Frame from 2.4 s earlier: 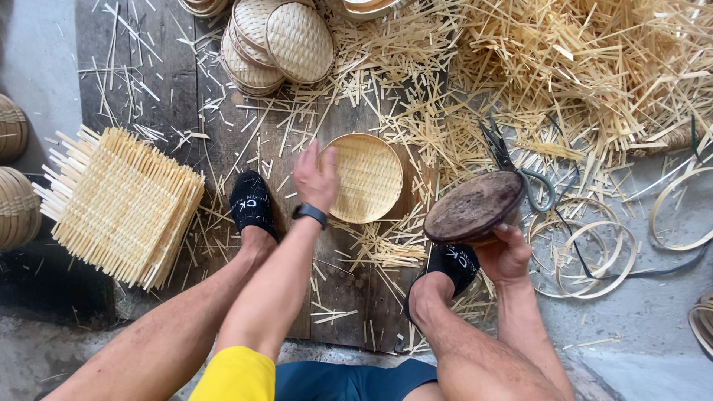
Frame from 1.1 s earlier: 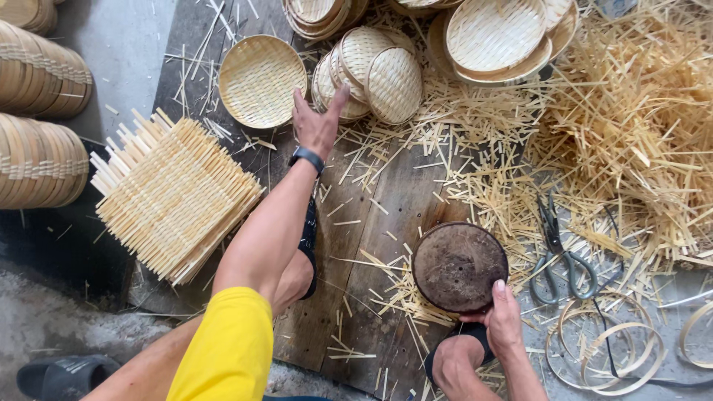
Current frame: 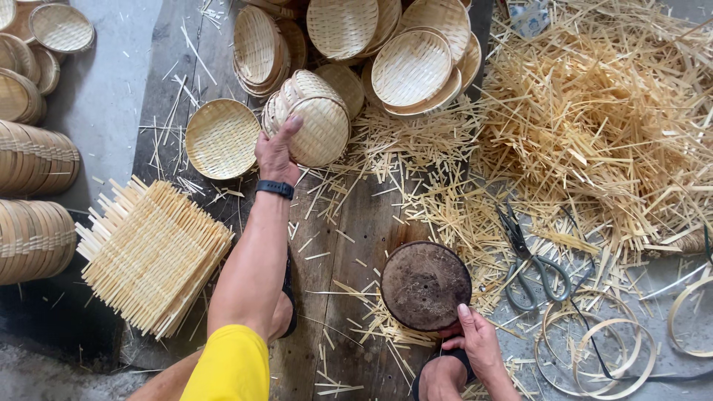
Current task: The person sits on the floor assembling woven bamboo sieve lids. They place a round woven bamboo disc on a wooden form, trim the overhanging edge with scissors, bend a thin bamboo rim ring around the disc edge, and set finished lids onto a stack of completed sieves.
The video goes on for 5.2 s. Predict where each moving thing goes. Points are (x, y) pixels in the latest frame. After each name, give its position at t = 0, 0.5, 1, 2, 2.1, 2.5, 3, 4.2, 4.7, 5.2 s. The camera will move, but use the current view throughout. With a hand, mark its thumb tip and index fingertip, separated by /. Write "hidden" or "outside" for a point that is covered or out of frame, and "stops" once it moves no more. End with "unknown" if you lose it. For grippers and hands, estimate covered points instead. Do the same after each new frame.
dark round wooden form: (426, 286) (421, 287) (419, 288) (410, 245) (411, 243) (414, 236) (414, 236) (414, 236) hidden hidden
stack of round woven lids: (309, 120) (384, 42) (421, 43) (417, 74) stops
woven bamboo mat: (154, 254) (154, 254) (154, 254) (154, 254) (154, 254) (147, 243) (162, 243) (58, 180) (415, 253) (401, 250)
left hand: (298, 121)/(281, 112) (341, 46)/(337, 38) (371, 26)/(332, 18) (241, 241)/(189, 199) (223, 270)/(175, 223) (180, 256)/(177, 240) (223, 259)/(195, 242) (55, 208)/(66, 207) (391, 302)/(407, 280) (363, 240)/(355, 229)
right hand: (464, 307)/(449, 317) (459, 311)/(447, 322) (456, 315)/(446, 324) (430, 281)/(423, 290) (430, 281)/(422, 290) (451, 281)/(437, 286) (451, 282)/(440, 286) (454, 280)/(443, 282) (444, 260)/(448, 248) (435, 258)/(443, 249)

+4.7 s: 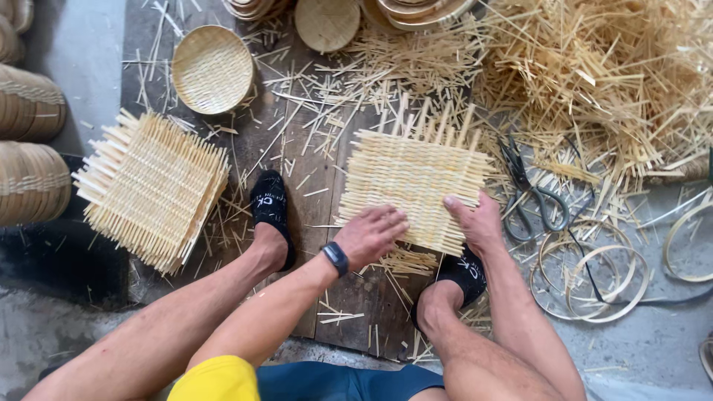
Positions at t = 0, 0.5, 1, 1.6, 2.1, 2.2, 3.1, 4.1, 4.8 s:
woven bamboo mat: (414, 187) (400, 187) (400, 185) (388, 175) (402, 182) stops
thin bamboo rim ring: (609, 283) (609, 283) (609, 283) (604, 277) (574, 210) (567, 211) (442, 257) (421, 190) (412, 185)
left hand: (391, 241)/(407, 218) (362, 183)/(354, 173) (383, 233)/(406, 199) (367, 230)/(391, 195) (436, 151)/(446, 162) (441, 129)/(459, 146) (428, 181)/(443, 190) (340, 119)/(361, 138) (351, 124)/(367, 133)
right hand: (443, 199)/(447, 189) (434, 197)/(443, 190) (432, 196)/(444, 188) (552, 274)/(574, 279) (545, 280)/(536, 270) (524, 277)/(516, 265) (426, 226)/(442, 186) (509, 148)/(482, 152) (485, 175)/(474, 167)

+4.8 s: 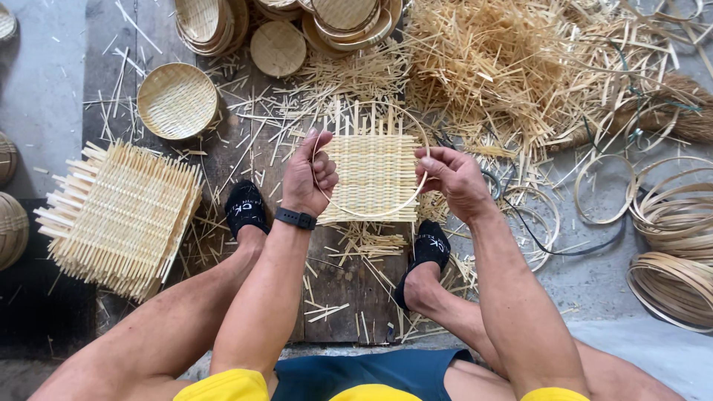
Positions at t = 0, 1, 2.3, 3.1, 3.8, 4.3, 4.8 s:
thin bamboo rim ring: (371, 159) (362, 178) (368, 176) (365, 174) (364, 180) (363, 182) hidden
left hand: (311, 132)/(326, 139) (323, 181)/(316, 179) (345, 159)/(339, 148) (365, 159)/(362, 162) (345, 151)/(341, 167) (368, 175)/(347, 154) (344, 229)/(354, 213)
right hand: (428, 157)/(418, 154) (402, 178)/(403, 173) (358, 211)/(364, 171) (373, 156)/(373, 149) (383, 157)/(382, 180) (447, 127)/(447, 134) (463, 201)/(472, 193)

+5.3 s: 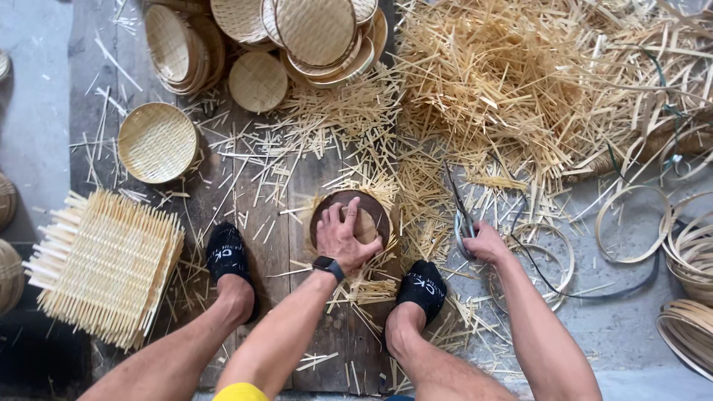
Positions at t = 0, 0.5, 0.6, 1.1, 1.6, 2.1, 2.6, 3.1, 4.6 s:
dark round wooden form: (350, 224) (354, 227) (354, 225) (359, 228) (359, 231) (358, 232) (357, 234) (356, 236) (363, 234)
woven bamboo mat: (350, 221) (354, 224) (354, 224) (359, 225) (359, 228) (357, 230) (357, 232) (356, 235) hidden
large metal scissors: (462, 214) (431, 231) (419, 227) (414, 214) (408, 211) (415, 212) (418, 217) (414, 214) (407, 216)
left hand: (380, 241)/(355, 195) (375, 257)/(368, 202) (384, 249)/(352, 200) (380, 254)/(363, 205) (365, 265)/(372, 211) (368, 263)/(369, 211) (376, 265)/(368, 208) (362, 268)/(375, 218) (379, 262)/(373, 205)
right hand: (454, 242)/(466, 230) (430, 252)/(456, 235) (422, 245)/(447, 230) (428, 229)/(448, 221) (425, 222)/(441, 216) (437, 216)/(447, 214) (436, 220)/(448, 216) (430, 225)/(448, 214) (431, 226)/(440, 211)

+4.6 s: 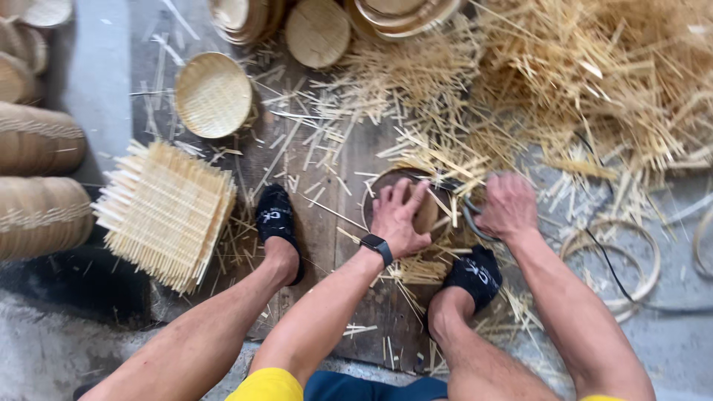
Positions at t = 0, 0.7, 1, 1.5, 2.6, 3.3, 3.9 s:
thin bamboo rim ring: hidden hidden (400, 209) (401, 213) (412, 218) stops
large metal scissors: (462, 195) (472, 190) (471, 194) (488, 175) (538, 178) stops
left hand: (425, 241)/(426, 180) (427, 247)/(440, 190) (404, 249)/(436, 207) (405, 253)/(438, 216) (385, 152)/(398, 156) (363, 163)/(365, 179) (373, 202)/(368, 200)
right hand: (484, 208)/(497, 192) (481, 204)/(507, 193) (489, 203)/(504, 194) (495, 197)/(512, 199) (449, 214)/(456, 216) (523, 203)/(503, 206) (456, 222)/(456, 222)

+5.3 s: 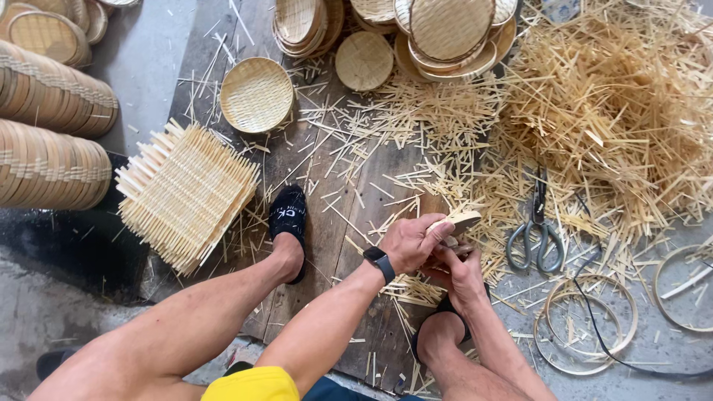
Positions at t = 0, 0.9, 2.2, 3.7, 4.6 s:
dark round wooden form: (451, 232) (479, 256) (470, 242) (428, 218) hidden
woven bamboo mat: (453, 221) (400, 199) (256, 95) stops
thin bamboo rim ring: (453, 222) (400, 200) (257, 95) stops
woven bamboo mat: (187, 196) (187, 196) (187, 196) (157, 168) (417, 224)
left hand: (448, 226)/(447, 217) (362, 232)/(380, 221) (282, 144)/(253, 108) (150, 179)/(152, 158) (373, 223)/(357, 201)
right hand: (439, 247)/(438, 242) (494, 277)/(483, 260) (495, 263)/(476, 241) (470, 256)/(462, 256) (450, 242)/(455, 234)

